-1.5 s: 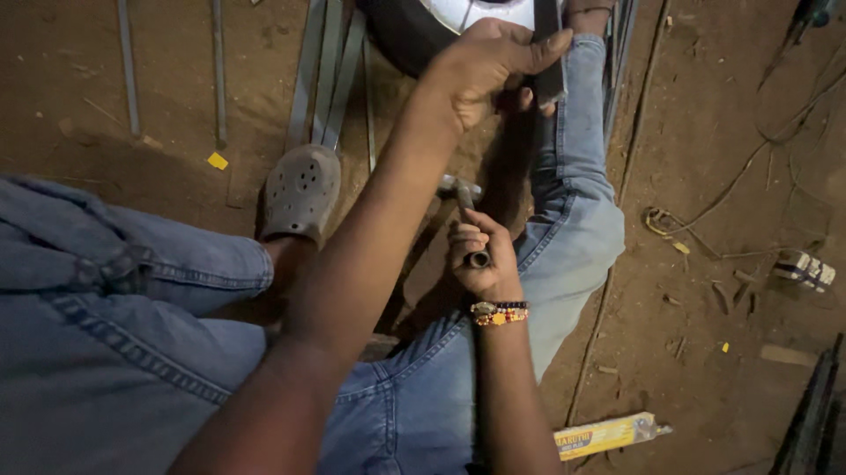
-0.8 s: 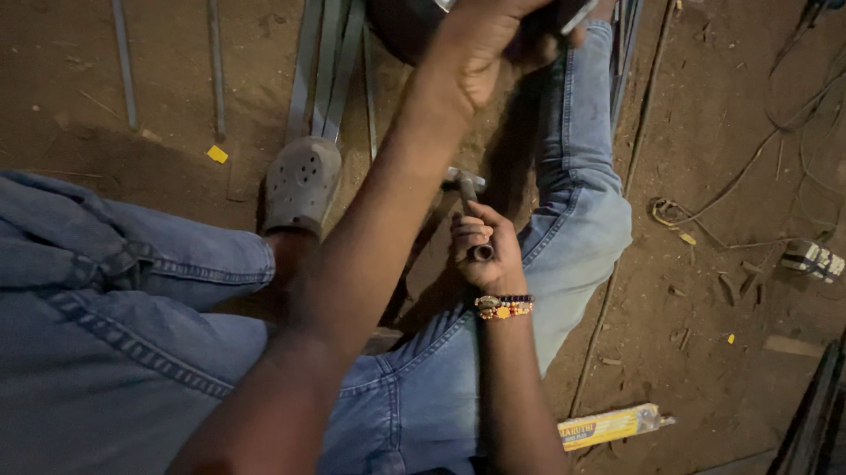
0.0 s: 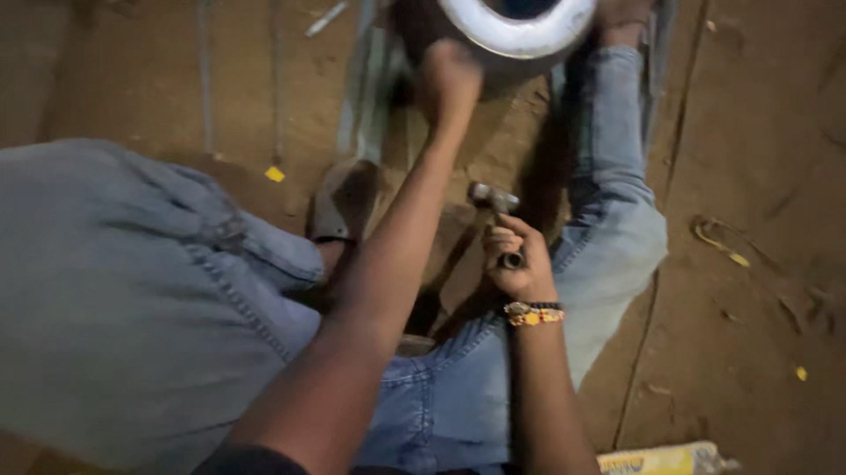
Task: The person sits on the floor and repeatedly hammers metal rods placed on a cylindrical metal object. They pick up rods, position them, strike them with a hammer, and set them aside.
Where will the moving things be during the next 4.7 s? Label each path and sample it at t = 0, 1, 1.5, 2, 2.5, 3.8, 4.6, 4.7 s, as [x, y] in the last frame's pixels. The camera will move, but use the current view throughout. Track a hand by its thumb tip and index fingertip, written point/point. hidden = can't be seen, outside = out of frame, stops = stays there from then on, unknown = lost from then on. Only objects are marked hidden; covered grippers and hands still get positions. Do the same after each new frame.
flat grey metal strip: [374, 86] [374, 86] [378, 43] outside [463, 14] [347, 26] stops
left hand: [465, 53]/[453, 45] [382, 119]/[366, 107] [394, 58]/[395, 64] [445, 23]/[443, 27] [475, 57]/[484, 81] [344, 116]/[328, 95] [347, 103]/[334, 102] [350, 106]/[334, 102]

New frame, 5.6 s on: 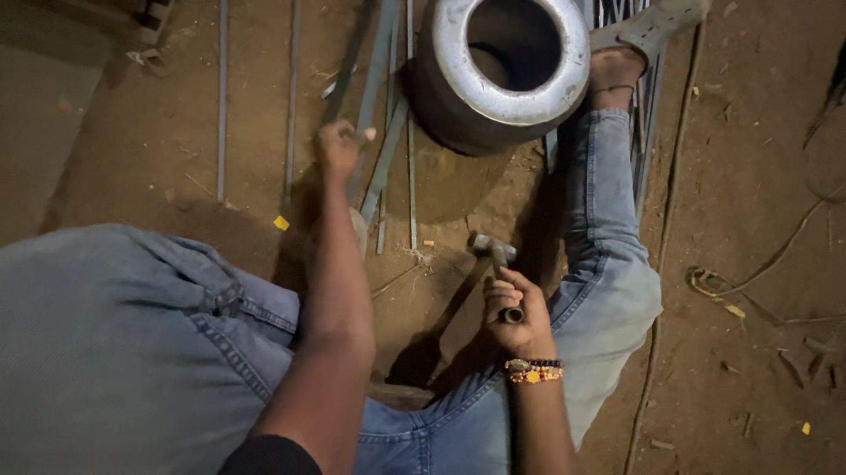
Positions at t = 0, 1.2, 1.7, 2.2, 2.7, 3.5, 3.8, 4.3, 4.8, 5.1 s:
hammer with metal pipe handle: [501, 270] [622, 191] [588, 98] [734, 108] [586, 136] [602, 120] [502, 251] stops
flat grey metal strip: [379, 59] [348, 101] stops
flat grey metal strip: hidden [529, 93] [525, 92] [517, 97] [515, 93] [505, 100] [510, 120] [511, 101] [496, 100] [506, 107]
left hand: [363, 131]/[353, 130] [473, 158]/[472, 152] [475, 152]/[476, 151] [473, 153]/[472, 149] [474, 148]/[475, 150] [490, 134]/[477, 134] [504, 107]/[517, 124] [513, 64]/[522, 49] [536, 72]/[556, 82] [543, 67]/[555, 84]
right hand: [505, 266]/[515, 284] [577, 264]/[555, 253] [561, 117]/[555, 140] [677, 136]/[642, 143] [553, 183]/[552, 205] [576, 173]/[569, 206] [495, 255]/[506, 282] [496, 253]/[510, 277] stops

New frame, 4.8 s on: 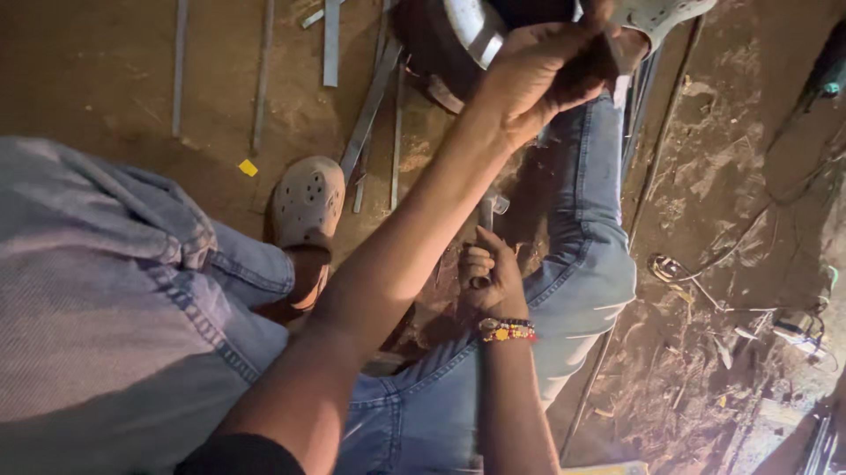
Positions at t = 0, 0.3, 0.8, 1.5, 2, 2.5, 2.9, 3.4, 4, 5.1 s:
hammer with metal pipe handle: [486, 224] [489, 225] [523, 194] [578, 146] [469, 245] [494, 199] [624, 53] [535, 189] [494, 214] [596, 49]
flat grey metal strip: [605, 46] [617, 52] [497, 75] [504, 68] [594, 70] [508, 79] [496, 79] [483, 61] [591, 60] [499, 58]
left hand: [589, 24]/[604, 42] [601, 19]/[603, 45] [481, 133]/[472, 154] [505, 103]/[499, 117] [574, 40]/[599, 56] [523, 89]/[522, 113] [494, 110]/[486, 144] [471, 109]/[463, 106] [561, 35]/[593, 19] [475, 140]/[477, 136]
right hand: [482, 228]/[492, 253] [485, 225]/[497, 251] [503, 224]/[490, 245] [513, 190]/[505, 209] [462, 224]/[455, 227] [478, 208]/[477, 221] [579, 72]/[630, 66] [493, 206]/[494, 214] [486, 213]/[488, 224] [574, 59]/[588, 54]

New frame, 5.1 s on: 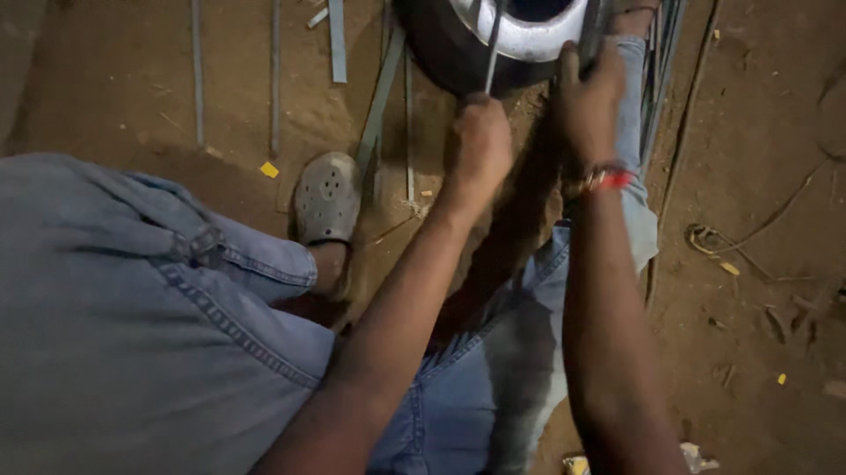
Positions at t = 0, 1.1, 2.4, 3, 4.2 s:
hammer with metal pipe handle: [591, 26] [486, 199] [479, 216] [686, 54] [497, 220]
flat grey metal strip: [494, 46] [468, 33] [513, 68] [483, 64] hidden
left hand: [477, 132]/[478, 128] [491, 88]/[467, 87] [499, 44]/[521, 60] [468, 122]/[472, 124] [484, 48]/[451, 19]
right hand: [568, 40]/[583, 33] [480, 218]/[473, 234] [467, 220]/[470, 228] [624, 92]/[640, 71] [492, 231]/[492, 241]

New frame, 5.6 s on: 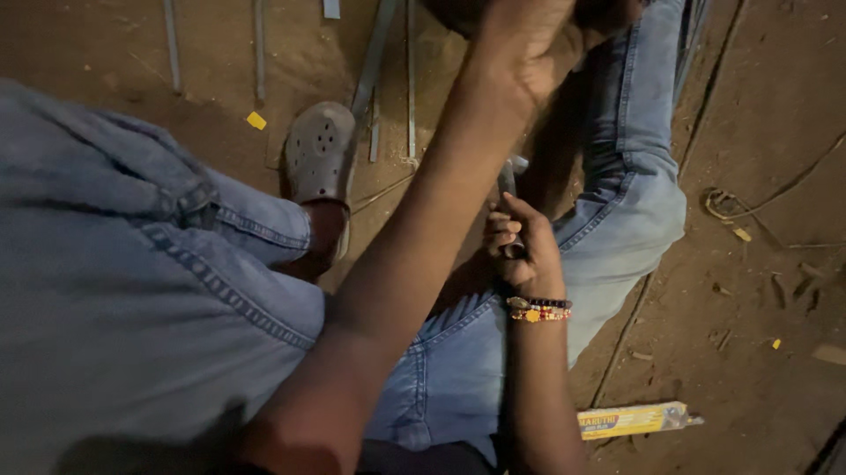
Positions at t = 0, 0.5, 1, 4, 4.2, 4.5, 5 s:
hammer with metal pipe handle: [508, 191] [510, 190] [541, 162] [501, 208] [501, 209] [512, 166] [714, 4]
flat grey metal strip: hidden hidden hidden hidden hidden outside [511, 42]
right hand: [508, 195]/[499, 206] [508, 193]/[503, 209] [521, 200]/[521, 212] [491, 179]/[502, 186] [492, 180]/[502, 186] [501, 171]/[506, 183] [644, 27]/[610, 39]

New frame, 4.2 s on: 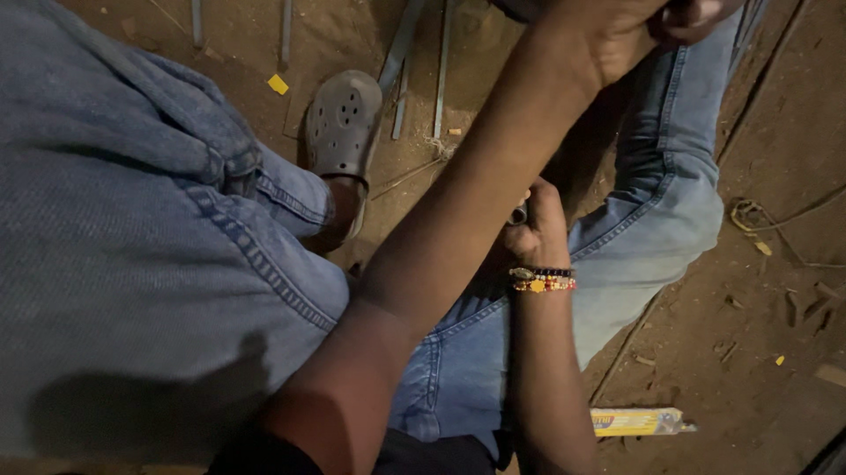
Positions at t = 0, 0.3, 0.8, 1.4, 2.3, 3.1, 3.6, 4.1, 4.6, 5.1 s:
hammer with metal pipe handle: [521, 205] [539, 162] [788, 8] [562, 142] [539, 164] outside [677, 79] [542, 158] [542, 160] [536, 170]
flat grey metal strip: hidden outside [548, 33] [572, 9] hidden [555, 23] [571, 5] outside outside outside
right hand: [514, 174]/[524, 182] [527, 166]/[530, 178] [709, 26]/[667, 37] [536, 176]/[525, 196] [526, 169]/[529, 178] outside/[714, 2] [598, 136]/[595, 141] [525, 166]/[537, 185] [527, 166]/[537, 184] [525, 168]/[528, 173]

